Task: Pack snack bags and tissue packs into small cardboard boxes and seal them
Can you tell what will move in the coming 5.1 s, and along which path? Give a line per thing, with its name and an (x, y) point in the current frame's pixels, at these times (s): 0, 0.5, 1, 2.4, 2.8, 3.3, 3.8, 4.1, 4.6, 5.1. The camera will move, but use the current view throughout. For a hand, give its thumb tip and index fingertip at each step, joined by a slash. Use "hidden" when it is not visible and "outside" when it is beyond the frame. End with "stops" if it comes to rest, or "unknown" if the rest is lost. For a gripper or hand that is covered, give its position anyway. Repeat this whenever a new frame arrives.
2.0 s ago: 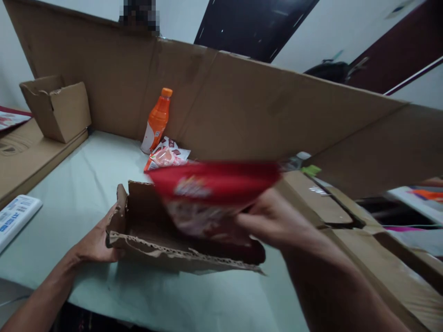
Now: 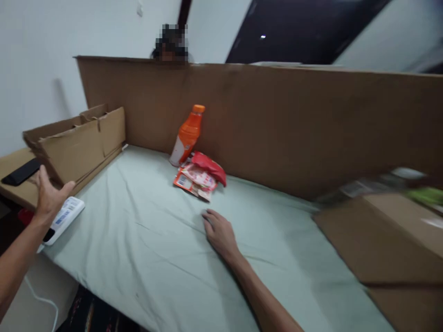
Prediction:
torn-edged cardboard box: (69, 152) (97, 156) (131, 161) stops
small cardboard box: (408, 309) (408, 309) hidden (258, 305) (256, 293) (258, 275) (258, 274) (224, 242) (215, 229) (223, 236)
white Super Meal pouches: hidden hidden hidden (215, 261) (214, 260) (211, 252) (220, 252) (416, 169) (226, 192) (218, 194)
red and cream snack bag: hidden hidden hidden (247, 301) (247, 301) (247, 301) (247, 301) (247, 301) (247, 301) (192, 250)
left hand: (74, 180)/(41, 165) (171, 251)/(177, 233) (165, 266)/(178, 241) (168, 284)/(182, 220) (172, 286)/(183, 220) (175, 285)/(184, 217) (171, 278)/(180, 213) (163, 253)/(164, 199) (160, 247)/(161, 198) (163, 262)/(166, 200)
right hand: (203, 219)/(197, 216) (356, 273)/(351, 254) outside outside/(223, 274) (242, 285)/(223, 265) (235, 266)/(222, 261) (260, 264)/(235, 262) outside/(431, 198) (248, 185)/(246, 183) (214, 263)/(203, 255)

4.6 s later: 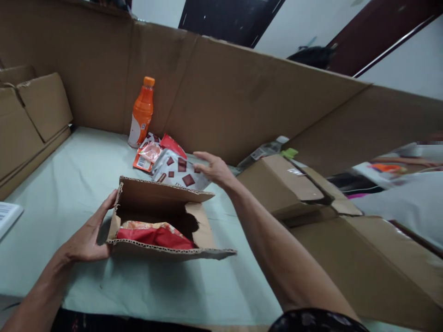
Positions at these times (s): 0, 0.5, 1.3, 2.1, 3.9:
small cardboard box: (161, 219) (166, 226) (162, 224) (75, 162) (80, 124)
cardboard box with ragged flaps: (277, 184) (277, 184) (277, 184) (277, 184) (291, 187)
white Super Meal pouches: (179, 172) (169, 177) (169, 177) (171, 188) (177, 184)
red and cream snack bag: (154, 235) (149, 237) (160, 151) (169, 151) (169, 151)
left hand: (119, 242)/(116, 190) (123, 257)/(120, 192) (120, 250)/(117, 194) (70, 183)/(24, 155) (138, 233)/(138, 211)
right hand: (194, 164)/(193, 162) (169, 243)/(160, 238) (170, 165)/(167, 160) (172, 199)/(167, 196) (302, 184)/(297, 191)

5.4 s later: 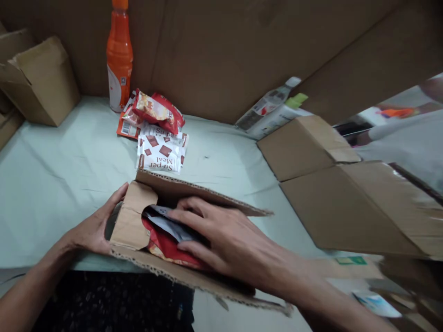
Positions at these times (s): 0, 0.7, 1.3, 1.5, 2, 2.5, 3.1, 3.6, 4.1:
cardboard box with ragged flaps: (187, 242) (187, 246) (143, 231) (135, 229) (139, 232) (141, 215) (140, 214) (134, 222) outside
white Super Meal pouch: (168, 224) (165, 218) (152, 136) (134, 148) (128, 170) stops
red and cream snack bag: (170, 249) (170, 249) (170, 249) (170, 249) (121, 227) (241, 64) (157, 125) (149, 142) (149, 142)
left hand: (127, 252)/(127, 184) (123, 262)/(124, 183) (101, 243)/(87, 185) (98, 251)/(90, 184) (100, 248)/(90, 184) (103, 240)/(92, 181) (102, 241)/(94, 183) (95, 248)/(80, 185) (11, 168)/outside
right hand: (180, 238)/(163, 222) (189, 226)/(183, 237) (162, 132)/(161, 137) (148, 131)/(146, 135) (144, 230)/(133, 223) (250, 95)/(250, 90) (170, 115)/(164, 113) (184, 153)/(182, 146) (176, 173)/(173, 167)

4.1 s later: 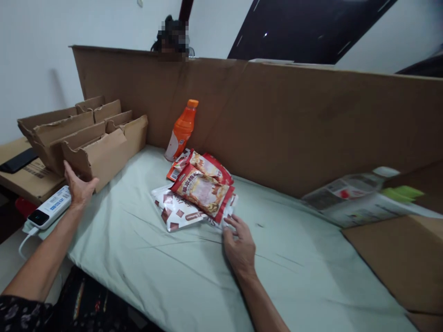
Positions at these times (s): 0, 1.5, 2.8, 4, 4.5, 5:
cardboard box with ragged flaps: (97, 159) (106, 143) stops
brown cardboard box: hidden (349, 320) (234, 296) (131, 211) (129, 182) (128, 159)
white Super Meal pouch: (176, 208) (176, 208) (176, 208) (176, 208) (172, 183) (175, 199)
clear and red snack bag: hidden (361, 294) (323, 201) (276, 209) stops
left hand: (100, 176)/(65, 160) (165, 260)/(169, 215) (157, 304)/(164, 225) (103, 224)/(87, 183) unknown
right hand: (225, 226)/(222, 218) outside (367, 213)/(367, 222) (193, 247)/(187, 235) (158, 210)/(155, 192) (166, 217)/(160, 215)

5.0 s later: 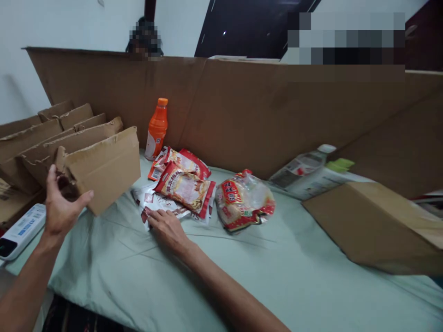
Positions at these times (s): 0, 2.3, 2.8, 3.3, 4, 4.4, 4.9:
brown cardboard box: (100, 171) (125, 142) stops
taped cardboard box: (374, 227) outside (334, 327) (220, 309) (222, 311) (233, 310) (229, 316)
purple tissue pack: hidden hidden (233, 305) (233, 305) (257, 325) (244, 317) (238, 322)
left hand: (93, 191)/(54, 164) (151, 223)/(148, 200) unknown
right hand: (151, 222)/(146, 221) outside outside outside/(215, 270) outside/(244, 303) outside/(233, 286) outside/(239, 320)

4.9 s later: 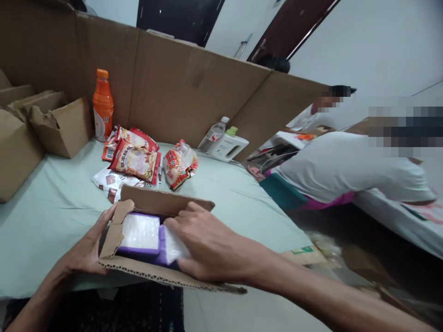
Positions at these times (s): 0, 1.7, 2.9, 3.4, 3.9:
taped cardboard box: (163, 240) (151, 240) (124, 244) (134, 243) (113, 244)
purple tissue pack: (174, 245) (189, 190) (189, 190) (182, 193) (188, 229)
purple tissue pack: (140, 234) (339, 142) (218, 195) (218, 195) hidden
left hand: (116, 268)/(119, 202) (111, 264)/(110, 206) (73, 276)/(70, 222) (80, 284)/(85, 218) (86, 278)/(92, 212)
right hand: (180, 255)/(176, 245) (299, 169)/(356, 143) (175, 220)/(168, 198) (183, 200)/(189, 183) (176, 245)/(181, 200)

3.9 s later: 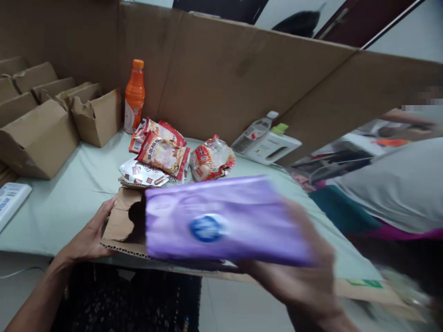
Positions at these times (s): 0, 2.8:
right hand: (209, 237)/(216, 193) (241, 246)/(223, 209)

